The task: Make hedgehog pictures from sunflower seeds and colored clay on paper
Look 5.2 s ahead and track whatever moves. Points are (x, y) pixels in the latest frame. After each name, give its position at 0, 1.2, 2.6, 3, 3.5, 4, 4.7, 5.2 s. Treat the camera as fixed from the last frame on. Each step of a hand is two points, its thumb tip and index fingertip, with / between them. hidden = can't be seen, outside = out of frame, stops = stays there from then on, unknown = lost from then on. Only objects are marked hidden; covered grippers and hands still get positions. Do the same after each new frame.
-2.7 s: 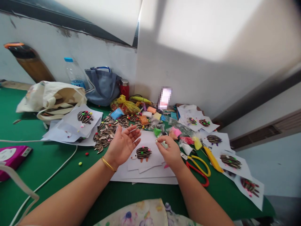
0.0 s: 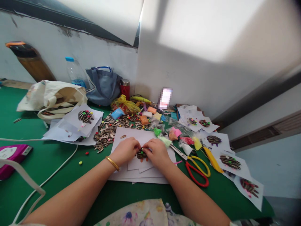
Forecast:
tiny pale green clay ball: hidden hidden (142, 149) (142, 149) (142, 149) (142, 149) (142, 147) (143, 136)
paper card with seed hedgehog: (143, 158) (143, 158) (143, 158) (143, 158) (143, 158) (144, 157) (145, 154) (145, 142)
left hand: (137, 149)/(140, 150) (136, 149)/(139, 151) (133, 144)/(135, 145) (132, 147)/(132, 145) (131, 146)/(132, 147) (132, 143)/(132, 143) (133, 139)/(132, 140) (136, 136)/(130, 140)
right hand: (144, 149)/(143, 149) (145, 149)/(142, 149) (178, 135)/(178, 131) (169, 137)/(165, 134) (158, 147)/(155, 140) (157, 146)/(156, 147) (157, 145)/(155, 145) (161, 137)/(159, 138)

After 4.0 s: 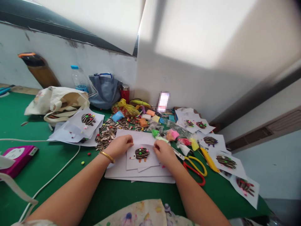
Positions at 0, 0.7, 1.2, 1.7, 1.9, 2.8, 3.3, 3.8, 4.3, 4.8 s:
tiny pale green clay ball: (140, 149) (141, 148) (142, 137) hidden hidden hidden hidden hidden hidden hidden
paper card with seed hedgehog: (142, 156) (143, 154) (143, 142) (81, 114) (73, 119) (75, 120) stops
small white paper sheet: (149, 167) (149, 167) (149, 167) (149, 167) (149, 167) (149, 167) (151, 156) (148, 153) (148, 155) (149, 158)
left hand: (132, 145)/(132, 145) (133, 141)/(132, 142) (135, 137)/(130, 141) (77, 124)/(75, 123) (68, 128)/(67, 126) (144, 143)/(144, 144) (145, 152)/(146, 149) (138, 149)/(141, 145) (120, 132)/(121, 131) (142, 166)/(149, 154)
right hand: (156, 147)/(155, 148) (155, 146)/(154, 146) (159, 138)/(157, 139) (158, 138)/(155, 140) (158, 139)/(155, 140) (164, 139)/(165, 136) (163, 140)/(163, 136) (169, 139)/(168, 134) (165, 165)/(160, 163) (181, 158)/(178, 155)

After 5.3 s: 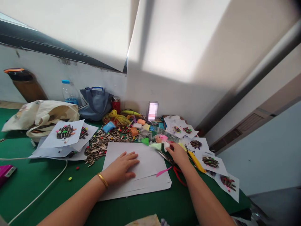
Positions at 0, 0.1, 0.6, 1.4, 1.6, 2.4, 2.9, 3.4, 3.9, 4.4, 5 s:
black pen: hidden hidden (178, 151) (158, 143) (156, 148) (151, 160) (146, 167) (145, 167) (145, 167) (147, 165) (146, 168)
left hand: (134, 176)/(141, 163) (134, 176)/(141, 162) (134, 175)/(141, 163) (135, 174)/(138, 160) (134, 177)/(138, 159) (133, 178)/(136, 158) stops
right hand: (168, 147)/(170, 147) (171, 145)/(171, 147) (181, 154)/(181, 155) (161, 143)/(160, 142) (157, 145)/(157, 146) (143, 160)/(142, 159) (138, 167)/(135, 168) (137, 168)/(135, 169) (138, 168)/(136, 169) (140, 164)/(137, 165) (138, 169)/(135, 169)

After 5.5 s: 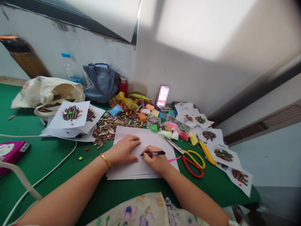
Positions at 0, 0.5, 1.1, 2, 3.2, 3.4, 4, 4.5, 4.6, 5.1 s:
black pen: (153, 153) (156, 152) (157, 150) (156, 150) (157, 150) (158, 149) (155, 150) (156, 149) (157, 148) (163, 147)
right hand: (145, 154)/(142, 155) (148, 153)/(145, 154) (149, 149)/(146, 150) (148, 149)/(145, 149) (150, 151)/(148, 153) (150, 149)/(148, 151) (147, 150)/(144, 150) (149, 147)/(146, 146) (151, 146)/(147, 145) (158, 146)/(155, 147)

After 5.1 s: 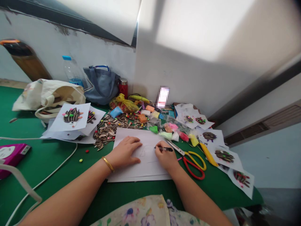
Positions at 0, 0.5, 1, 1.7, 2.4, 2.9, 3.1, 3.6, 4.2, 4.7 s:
black pen: (164, 149) (166, 149) (160, 157) (165, 154) (170, 151) (168, 153) (164, 157) stops
right hand: (158, 148)/(156, 149) (159, 151)/(158, 153) (152, 157)/(149, 156) (158, 154)/(157, 156) (162, 151)/(161, 153) (161, 152)/(160, 155) (157, 155)/(155, 157) (155, 156)/(153, 157) stops

